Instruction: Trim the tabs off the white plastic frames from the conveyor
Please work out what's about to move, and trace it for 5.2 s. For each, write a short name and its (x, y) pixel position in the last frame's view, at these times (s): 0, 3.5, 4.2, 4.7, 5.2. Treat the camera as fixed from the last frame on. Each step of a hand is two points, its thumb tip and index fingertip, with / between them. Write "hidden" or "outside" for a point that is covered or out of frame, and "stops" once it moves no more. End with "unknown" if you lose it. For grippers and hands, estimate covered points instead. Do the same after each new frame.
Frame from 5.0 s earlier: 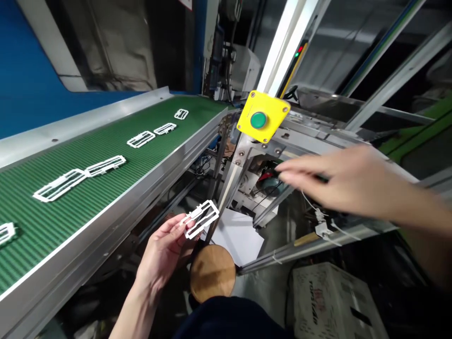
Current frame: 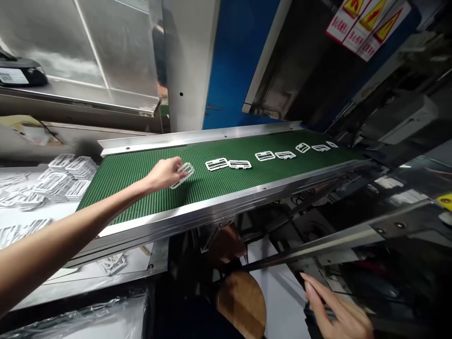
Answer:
white plastic frame: hidden hidden hidden (235, 264) (194, 284)
right hand: (306, 292)/(298, 276) (443, 254)/(445, 214) (425, 249)/(444, 216) (293, 273)/(285, 257) (215, 267)/(213, 269)

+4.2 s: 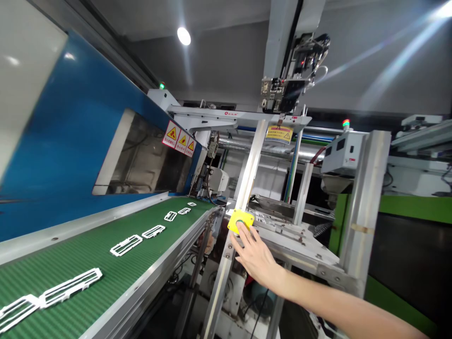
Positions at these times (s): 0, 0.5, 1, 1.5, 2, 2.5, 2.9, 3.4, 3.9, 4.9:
right hand: (236, 256)/(231, 235) outside outside unknown

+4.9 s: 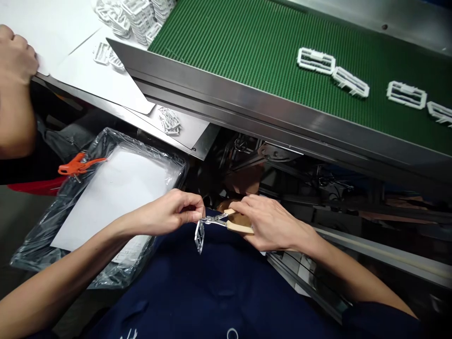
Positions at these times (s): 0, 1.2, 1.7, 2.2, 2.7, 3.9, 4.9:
white plastic frame: (200, 235) (202, 239) (210, 219) (209, 221) (207, 223) (221, 195) (205, 203)
white plastic frame: (316, 61) (316, 61) (316, 61) (316, 61) (316, 61) (316, 61) (307, 39)
cutting pliers with tan handles: (227, 220) (229, 223) (246, 205) (243, 214) (241, 214) (270, 178) (309, 25)
left hand: (204, 215)/(198, 222) (210, 218)/(202, 224) (218, 220)/(228, 210) (210, 197)/(230, 213) (209, 201)/(228, 218) (214, 176)/(224, 180) (208, 179)/(211, 180)
right hand: (246, 230)/(232, 213) (252, 226)/(248, 227) (249, 217)/(252, 214) (251, 223)/(248, 209) (251, 222)/(250, 218) (256, 189)/(258, 186) (309, 58)/(316, 36)

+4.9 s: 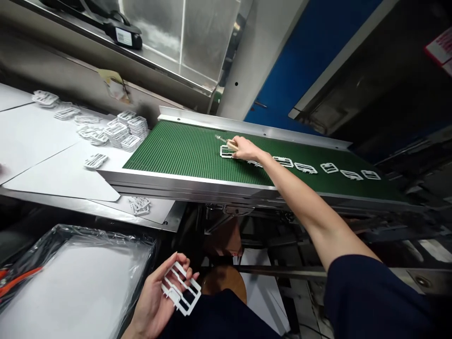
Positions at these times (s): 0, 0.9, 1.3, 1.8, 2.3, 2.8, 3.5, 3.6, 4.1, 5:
white plastic frame: (181, 288) (177, 284) (178, 284) (176, 285) (168, 280) (169, 285) (171, 287) (170, 290) (170, 290) (169, 295)
white plastic frame: (228, 151) (198, 259) (197, 260) (198, 261) (196, 261) (195, 262) (193, 258) (190, 259) (189, 261) (187, 263)
cutting pliers with tan handles: (227, 143) (229, 228) (226, 230) (220, 234) (221, 232) (222, 234) (227, 238) (229, 237) (225, 240) (223, 241)
left hand: (181, 258)/(184, 258) (185, 254)/(184, 257) (185, 254)/(184, 258) (185, 254)/(184, 258) (183, 252)/(181, 253) (182, 255)/(178, 255) (179, 256)/(176, 255) (176, 258)/(173, 257) (174, 259)/(171, 259) (173, 262)/(170, 263)
right hand: (234, 156)/(233, 146) (218, 244)/(220, 240) (216, 247)/(217, 242) (209, 257)/(214, 245) (210, 253)/(214, 246) (212, 252)/(214, 246) (215, 248)/(218, 248) (215, 247)/(218, 246) (211, 251)/(214, 250) (209, 251)/(213, 250)

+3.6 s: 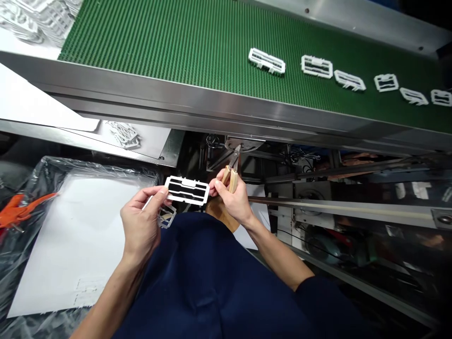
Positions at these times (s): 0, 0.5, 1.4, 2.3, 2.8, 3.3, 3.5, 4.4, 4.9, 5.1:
white plastic frame: (166, 217) (166, 216) (167, 220) (161, 211) (161, 220) hidden hidden hidden hidden (175, 223)
white plastic frame: (186, 191) (186, 192) (184, 195) (177, 185) (187, 191) (187, 195) (184, 204) (191, 233) (194, 231) (192, 227)
cutting pliers with tan handles: (232, 170) (226, 173) (224, 175) (213, 167) (211, 169) (211, 172) (204, 184) (215, 218) (216, 216) (220, 197)
left hand: (169, 190)/(167, 189) (167, 191)/(164, 191) (167, 193)/(164, 194) (161, 188)/(158, 188) (169, 193)/(169, 194) (168, 192)/(169, 198) (169, 196)/(170, 202) (193, 216)/(191, 226) (197, 213)/(195, 221) (197, 204)/(195, 209)
right hand: (214, 181)/(218, 180) (209, 185)/(213, 183) (208, 185)/(212, 184) (199, 180)/(203, 175) (199, 182)/(202, 177) (198, 185)/(203, 181) (191, 199)/(195, 196) (234, 218)/(223, 210) (240, 213)/(235, 214) (217, 213)/(219, 209)

